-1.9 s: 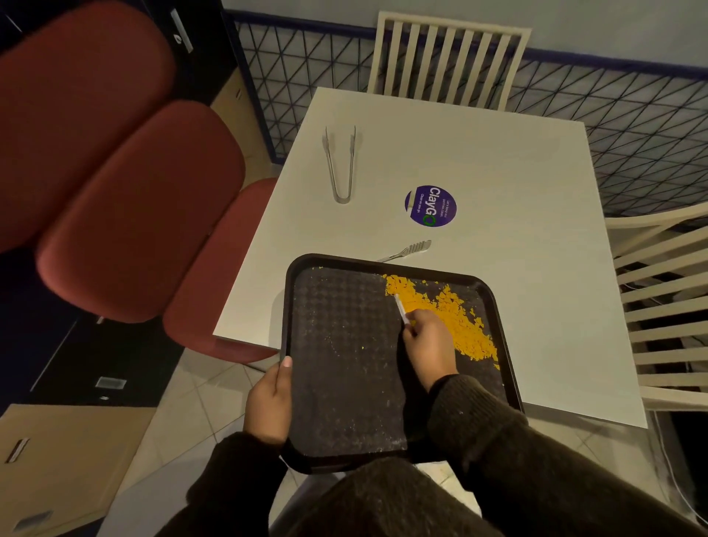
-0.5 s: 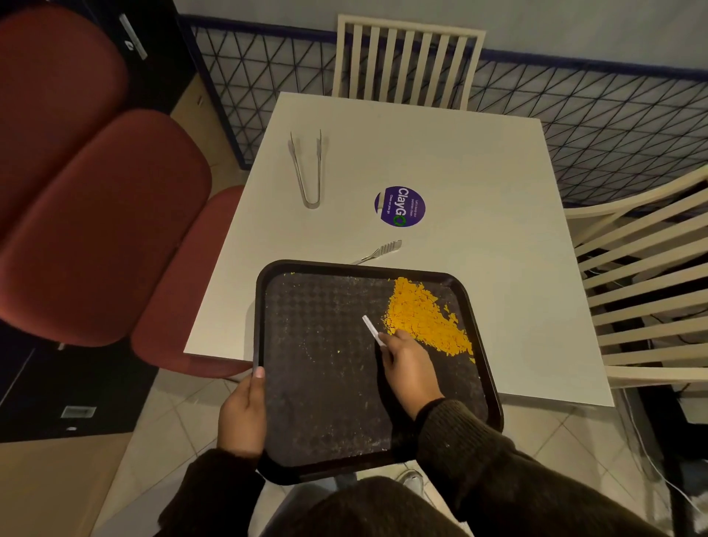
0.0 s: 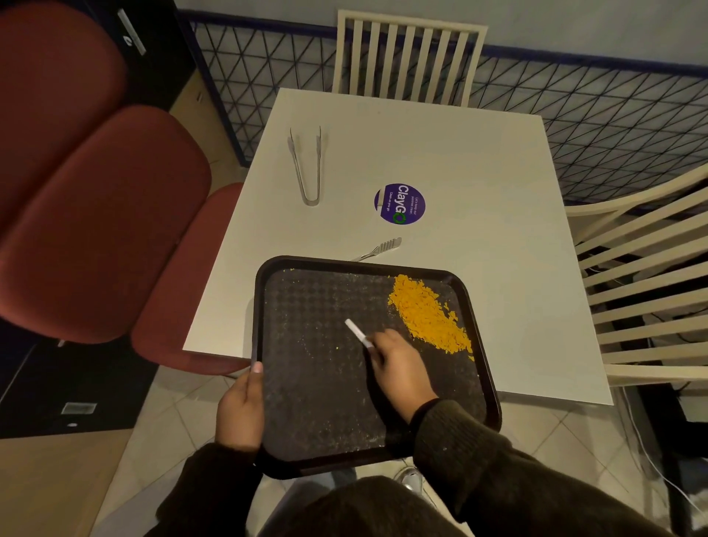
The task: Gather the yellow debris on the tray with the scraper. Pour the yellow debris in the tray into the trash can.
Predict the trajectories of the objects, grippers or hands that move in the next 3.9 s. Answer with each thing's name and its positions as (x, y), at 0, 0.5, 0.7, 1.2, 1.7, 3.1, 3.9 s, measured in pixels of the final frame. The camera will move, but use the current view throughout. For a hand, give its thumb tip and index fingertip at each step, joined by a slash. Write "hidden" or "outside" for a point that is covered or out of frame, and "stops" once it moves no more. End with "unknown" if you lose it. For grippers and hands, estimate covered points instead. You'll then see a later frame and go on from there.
dark brown plastic tray: (371, 361) (355, 366) (348, 369) (376, 455) outside (402, 516) (409, 501)
small white scraper: (360, 334) (422, 298) (433, 300) (484, 347) (484, 347) (484, 347) hidden
pile of yellow debris: (429, 316) (411, 306) (415, 312) (456, 380) outside (408, 442) (410, 431)
left hand: (254, 361)/(271, 376) (267, 356)/(275, 356) (277, 356)/(281, 355) (279, 472)/(282, 459) outside (320, 506)/(323, 498) (323, 492)/(324, 486)
right hand: (372, 346)/(367, 342) (432, 312)/(430, 303) (444, 319)/(441, 305) (503, 504)/(541, 476) outside (474, 512)/(462, 511) (477, 492)/(466, 488)

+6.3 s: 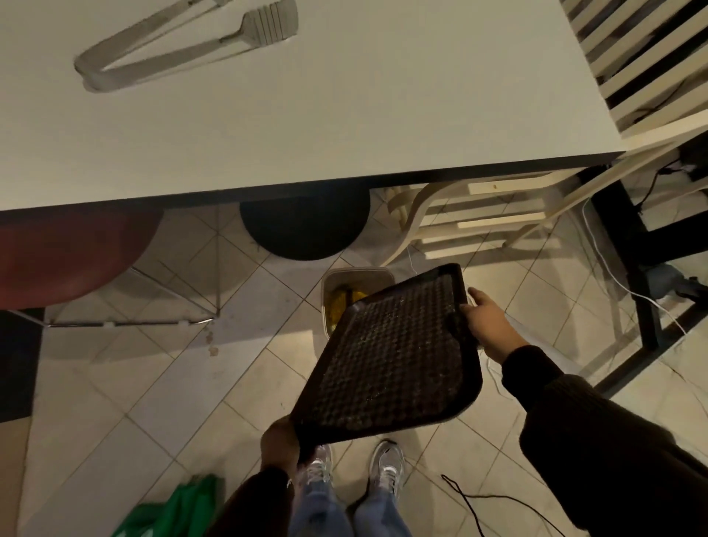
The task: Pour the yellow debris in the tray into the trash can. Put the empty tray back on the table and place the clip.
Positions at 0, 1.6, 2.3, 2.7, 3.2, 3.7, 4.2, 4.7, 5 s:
dark brown plastic tray: (389, 357) outside outside outside outside outside stops
metal tongs: (186, 42) hidden hidden hidden hidden hidden (203, 70) (259, 35) (274, 18)
left hand: (303, 423)/(313, 427) outside outside outside outside outside outside outside outside
right hand: (457, 306)/(457, 286) outside outside outside outside outside outside/(182, 32) outside outside

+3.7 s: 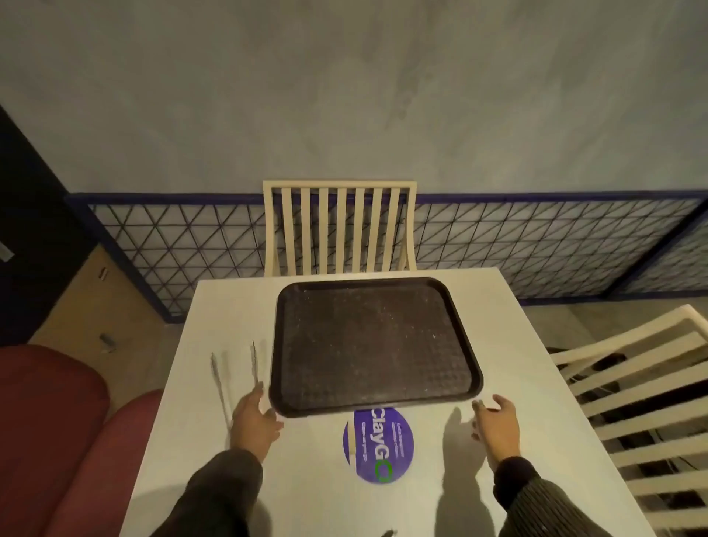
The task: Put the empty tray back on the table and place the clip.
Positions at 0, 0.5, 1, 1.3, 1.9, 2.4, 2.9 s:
metal tongs: (237, 393) (237, 393) (241, 406) (240, 399) (234, 397) (238, 361) (329, 334)
metal tongs: hidden outside outside (393, 520) (393, 356) (409, 333) (410, 334)
left hand: (279, 412)/(265, 385) (240, 493)/(245, 463) (249, 476)/(240, 450) (279, 451)/(224, 430) (260, 439)/(228, 427) (266, 407)/(237, 386) (351, 365)/(321, 349)
right hand: (472, 404)/(487, 399) outside outside outside (386, 400)/(416, 358) (400, 364)/(428, 339) (402, 371)/(431, 341)

